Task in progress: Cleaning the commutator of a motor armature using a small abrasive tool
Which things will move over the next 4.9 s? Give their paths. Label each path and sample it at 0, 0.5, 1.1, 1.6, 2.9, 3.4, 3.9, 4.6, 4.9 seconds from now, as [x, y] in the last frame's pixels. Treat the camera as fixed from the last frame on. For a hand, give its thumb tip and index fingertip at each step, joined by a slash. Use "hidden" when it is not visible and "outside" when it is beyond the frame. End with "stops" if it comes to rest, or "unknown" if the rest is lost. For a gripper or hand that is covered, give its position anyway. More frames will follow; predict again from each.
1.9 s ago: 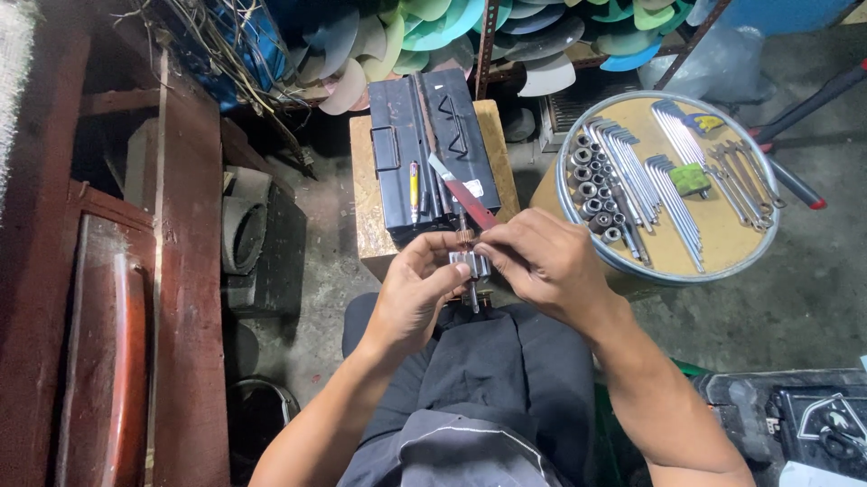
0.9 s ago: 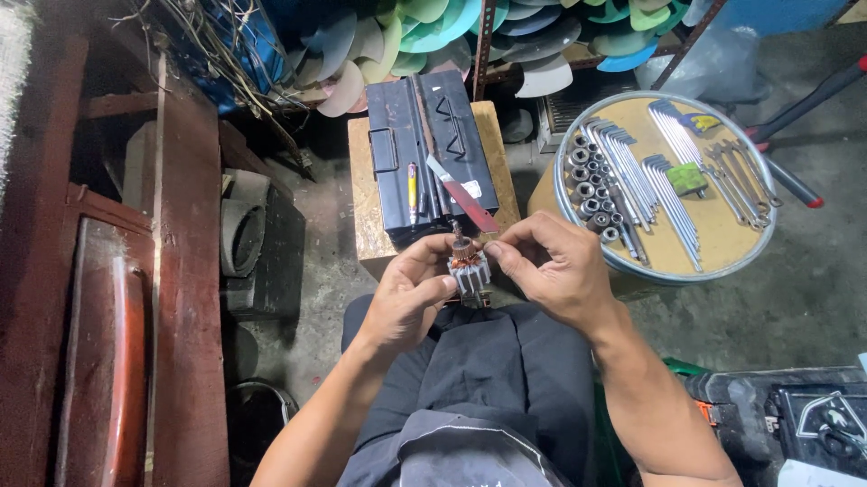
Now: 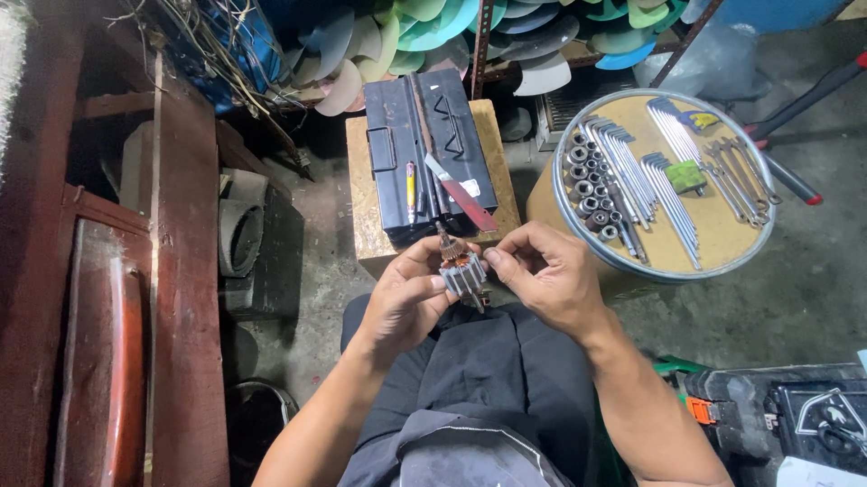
motor armature: [462, 271] [458, 246] [459, 247] [460, 258] [465, 263] [468, 268] [477, 246] [473, 270] [468, 272]
left hand: [445, 283]/[458, 244] [442, 253]/[459, 232] [444, 247]/[454, 240] [461, 250]/[452, 254] [464, 254]/[457, 257] [473, 266]/[465, 253] [476, 258]/[470, 220] [462, 282]/[470, 243] [457, 283]/[468, 242]
right hand: [493, 253]/[498, 258] [488, 264]/[480, 260] [481, 268]/[476, 264] [476, 257]/[467, 258] [475, 244]/[475, 244] [476, 245]/[479, 244] [495, 220]/[496, 216] [499, 247]/[503, 245] [497, 250]/[501, 250]

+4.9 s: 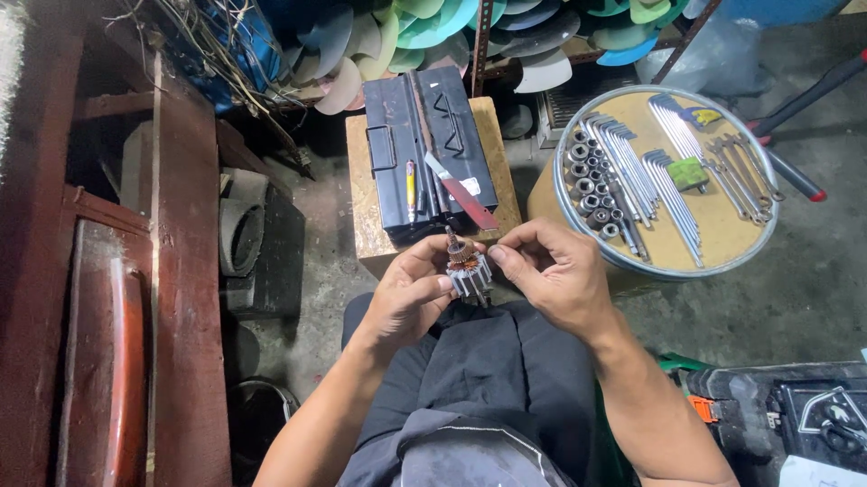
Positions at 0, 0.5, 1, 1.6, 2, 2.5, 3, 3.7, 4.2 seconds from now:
motor armature: [467, 272] [466, 273] [458, 260] [459, 244] [460, 250] [467, 264] stops
left hand: [456, 283]/[467, 242] [451, 287]/[464, 246] [442, 267]/[465, 232] [443, 252]/[463, 232] [446, 247]/[458, 250] [457, 246]/[469, 260] [459, 245]/[469, 259] [457, 246]/[468, 259] [460, 253]/[465, 258]
right hand: [496, 250]/[500, 250] [493, 253]/[498, 255] [490, 259]/[486, 257] [487, 271]/[480, 267] [483, 265]/[472, 261] [476, 243]/[475, 240] stops

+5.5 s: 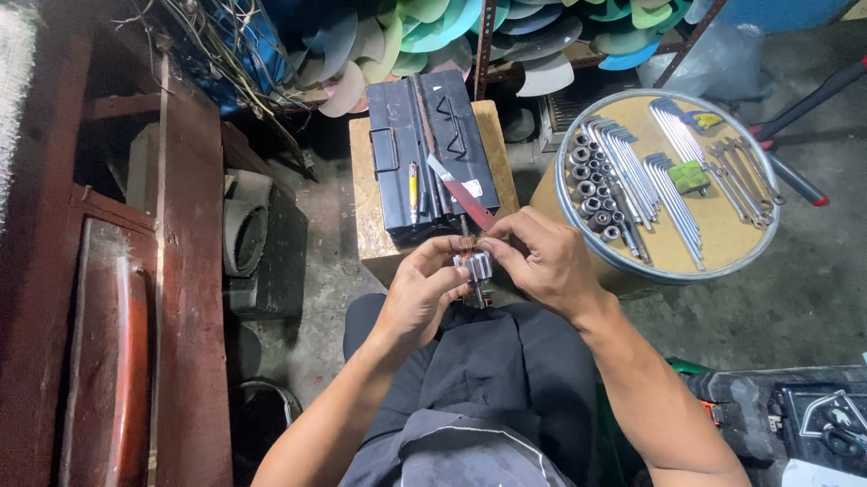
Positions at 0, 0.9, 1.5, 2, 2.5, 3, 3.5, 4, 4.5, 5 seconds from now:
motor armature: [471, 265] [471, 275] [468, 275] [453, 250] [457, 247] [462, 249] [462, 258] [466, 261] [471, 262] [473, 261]
left hand: [471, 272]/[468, 242] [456, 286]/[468, 245] [452, 287]/[467, 249] [438, 261]/[457, 226] [441, 258]/[461, 228] [448, 245]/[458, 240] [463, 250]/[461, 250] [464, 254]/[463, 253] [473, 265]/[464, 239] [475, 271]/[472, 233]
right hand: [484, 237]/[488, 237] [501, 244]/[511, 252] [502, 249]/[512, 255] [493, 258]/[486, 261] [489, 274]/[478, 274] [487, 266]/[482, 261] [477, 252]/[474, 249] [484, 247]/[480, 246] [485, 240]/[484, 241] [491, 237]/[497, 239]

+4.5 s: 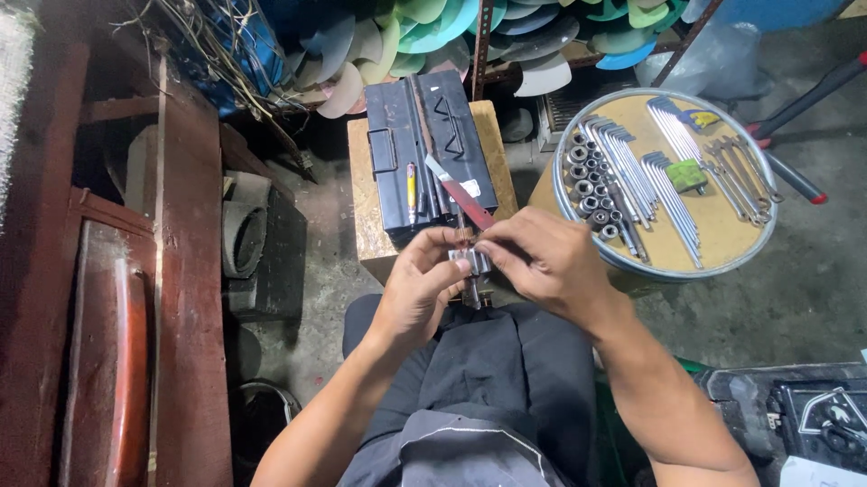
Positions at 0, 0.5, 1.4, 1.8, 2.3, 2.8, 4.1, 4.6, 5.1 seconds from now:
motor armature: [469, 261] [471, 261] [467, 266] [460, 258] [458, 243] [461, 254] [477, 233] [472, 262] [470, 268]
left hand: [471, 264]/[462, 238] [473, 271]/[469, 232] [456, 278]/[466, 235] [445, 266]/[461, 231] [443, 250]/[460, 230] [458, 249]/[458, 249] [478, 241]/[468, 209] [469, 275]/[469, 238] [459, 279]/[466, 239]
right hand: [482, 240]/[481, 240] [488, 236]/[494, 239] [498, 242]/[505, 248] [494, 254]/[495, 255] [491, 266]/[483, 264] [481, 265]/[473, 263] [496, 212]/[498, 209] [490, 239]/[493, 240] [494, 243]/[499, 248]

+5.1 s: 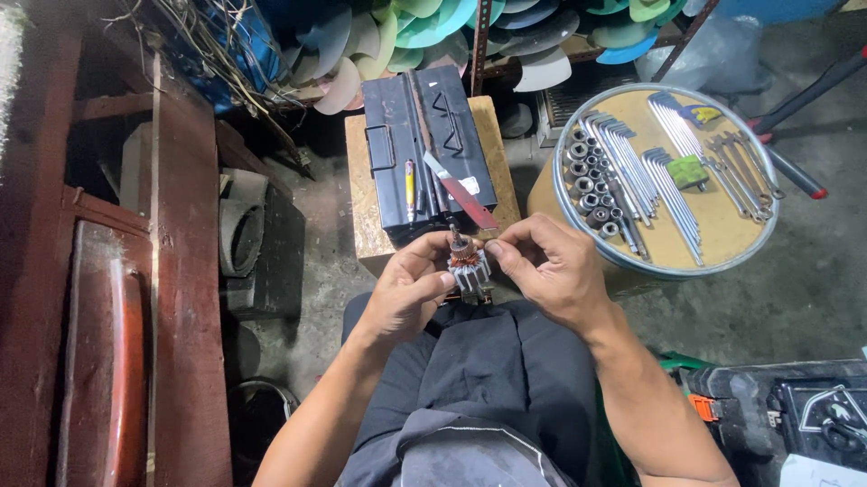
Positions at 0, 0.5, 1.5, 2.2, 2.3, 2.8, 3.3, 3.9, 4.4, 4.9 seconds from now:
motor armature: [469, 268] [467, 270] [465, 273] [458, 247] [459, 247] [461, 247] [463, 261] [470, 265] [479, 241] [472, 265]
left hand: [458, 279]/[464, 239] [457, 282]/[468, 239] [449, 283]/[464, 247] [440, 255]/[461, 234] [442, 256]/[463, 235] [445, 248]/[457, 242] [467, 251]/[461, 255] [472, 262]/[466, 249] [483, 252]/[475, 216] [466, 276]/[468, 236]
right hand: [494, 243]/[498, 248] [493, 248]/[498, 256] [493, 255]/[499, 260] [493, 266]/[483, 264] [491, 269]/[483, 267] [488, 270]/[476, 268] [478, 254]/[467, 250] [480, 244]/[480, 243] [497, 224]/[498, 218] [493, 239]/[502, 239]

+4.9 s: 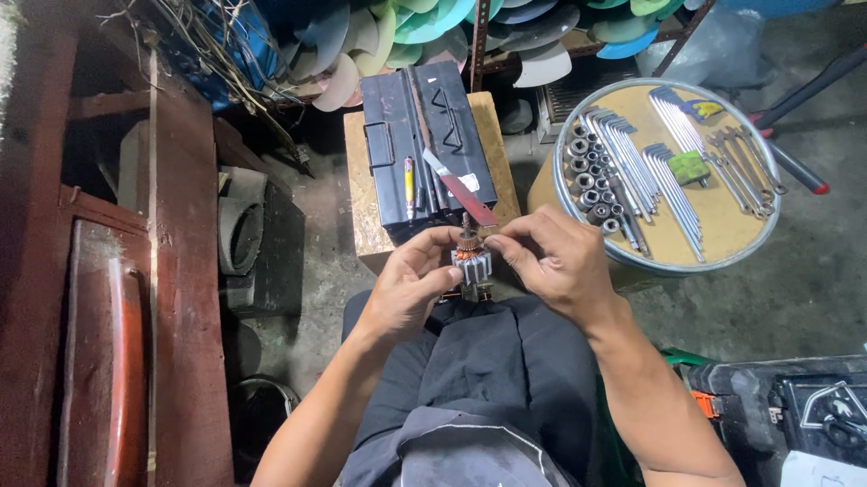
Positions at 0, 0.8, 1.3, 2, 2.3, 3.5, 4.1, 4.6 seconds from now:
motor armature: [471, 262] [466, 269] [465, 268] [451, 243] [456, 241] [466, 258] [473, 237] [471, 260]
left hand: [465, 273]/[467, 233] [453, 282]/[465, 241] [449, 281]/[462, 240] [435, 253]/[455, 225] [438, 249]/[458, 228] [464, 252]/[462, 249] [478, 246]/[469, 215] [468, 269]/[466, 231]
right hand: [493, 236]/[501, 236] [497, 244]/[505, 250] [499, 243]/[506, 250] [487, 256]/[479, 256] [486, 265]/[477, 265] [481, 245]/[477, 243] [493, 218]/[493, 215] [489, 233]/[496, 233]

